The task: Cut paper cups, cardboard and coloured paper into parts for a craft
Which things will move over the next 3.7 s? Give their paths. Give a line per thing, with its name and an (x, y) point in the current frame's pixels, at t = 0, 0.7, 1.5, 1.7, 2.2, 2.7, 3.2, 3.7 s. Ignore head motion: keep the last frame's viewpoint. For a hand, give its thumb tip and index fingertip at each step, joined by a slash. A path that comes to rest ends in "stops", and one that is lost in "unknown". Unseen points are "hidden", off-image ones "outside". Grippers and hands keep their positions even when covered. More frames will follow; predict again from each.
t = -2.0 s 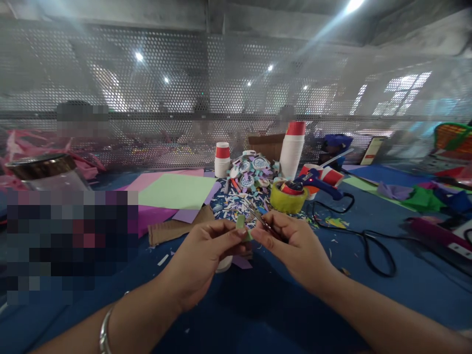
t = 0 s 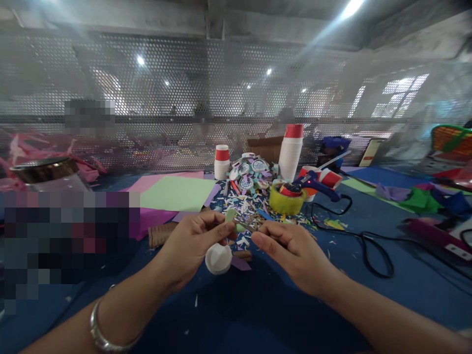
small light green paper piece: (234, 219) (245, 232) (251, 240) (251, 239) (250, 238) (235, 223) stops
small metal scissors: (254, 227) (258, 224) (256, 228) (256, 228) (256, 229) (258, 227) (261, 233) (263, 235)
left hand: (239, 222)/(236, 233) (253, 232)/(248, 246) (261, 241)/(258, 256) (261, 242)/(259, 255) (260, 243)/(258, 254) (243, 221)/(239, 235) (239, 220)/(235, 232) (237, 222)/(236, 235)
right hand: (253, 233)/(269, 255) (254, 230)/(270, 249) (253, 235)/(267, 253) (253, 235)/(266, 255) (255, 235)/(268, 258) (253, 230)/(273, 245) (264, 239)/(275, 244) (266, 234)/(273, 231)

